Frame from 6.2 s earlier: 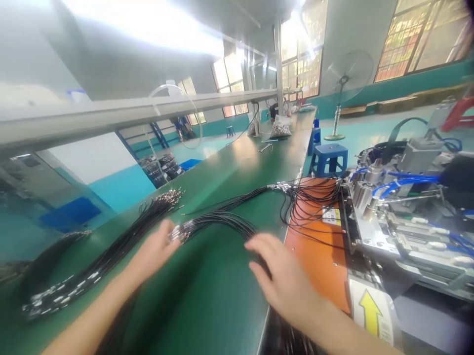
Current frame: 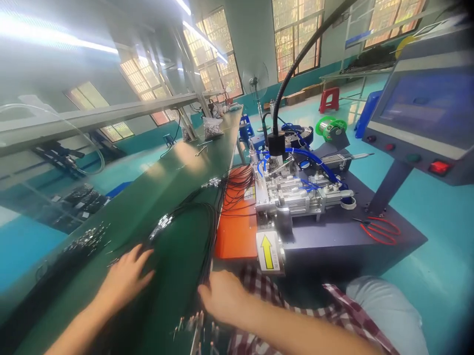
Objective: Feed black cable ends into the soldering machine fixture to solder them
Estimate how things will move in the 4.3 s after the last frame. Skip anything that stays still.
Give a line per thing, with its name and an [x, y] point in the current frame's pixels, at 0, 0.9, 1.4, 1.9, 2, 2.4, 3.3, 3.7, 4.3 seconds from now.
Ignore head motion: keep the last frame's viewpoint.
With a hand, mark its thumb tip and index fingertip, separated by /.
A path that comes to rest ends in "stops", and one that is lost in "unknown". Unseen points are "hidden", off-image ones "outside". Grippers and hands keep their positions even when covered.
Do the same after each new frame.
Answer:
bundle of black cables with metal plugs: [206, 209] [213, 217] stops
left hand: [150, 270]/[153, 256] [258, 234]/[264, 230] [264, 220]/[264, 228] [259, 219]/[260, 225] [259, 220]/[260, 228] stops
right hand: [202, 287]/[207, 291] [262, 230]/[262, 232] [268, 225]/[267, 226] [262, 228]/[261, 234] [262, 229]/[262, 234] [264, 222]/[265, 227] [266, 223]/[263, 222] [267, 225]/[262, 224] [262, 224]/[264, 228]

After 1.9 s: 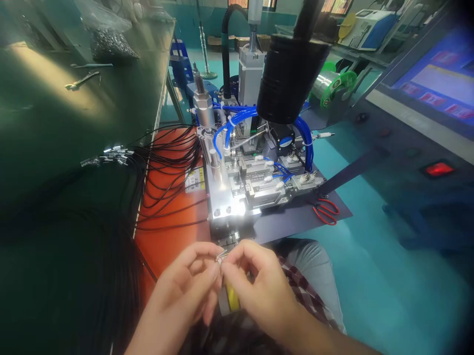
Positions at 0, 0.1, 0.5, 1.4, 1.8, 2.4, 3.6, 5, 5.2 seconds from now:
black cable with stripped wire ends: [221, 259] [223, 260] [227, 260] [225, 261] [225, 261] [226, 264] [233, 279] [242, 237] [240, 236]
left hand: [224, 263]/[221, 254] [223, 263]/[220, 259] [226, 265]/[223, 267] [228, 262]/[223, 267] [227, 263]/[223, 267] [224, 266]/[222, 268] [233, 281]/[228, 286] [238, 242]/[238, 241] [231, 244]/[237, 241]
right hand: [226, 265]/[227, 280] [227, 268]/[228, 278] [232, 257]/[233, 265] [239, 266]/[231, 266] [241, 270]/[231, 270] [229, 266]/[233, 271] [228, 277]/[236, 275] [248, 232]/[253, 244] [244, 230]/[250, 243]

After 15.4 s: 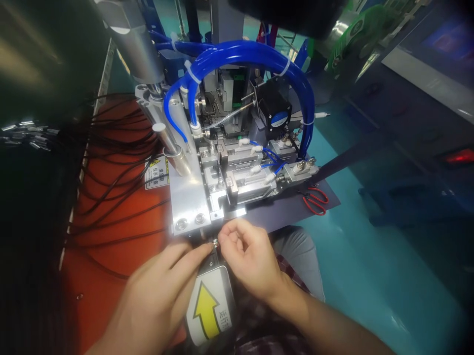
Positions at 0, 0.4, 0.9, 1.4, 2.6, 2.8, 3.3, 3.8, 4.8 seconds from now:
right hand: [220, 240]/[223, 248] [224, 230]/[224, 240] [218, 237]/[224, 244] [221, 242]/[226, 248] [221, 243]/[226, 248] [221, 245]/[227, 248] [223, 244]/[228, 246] stops

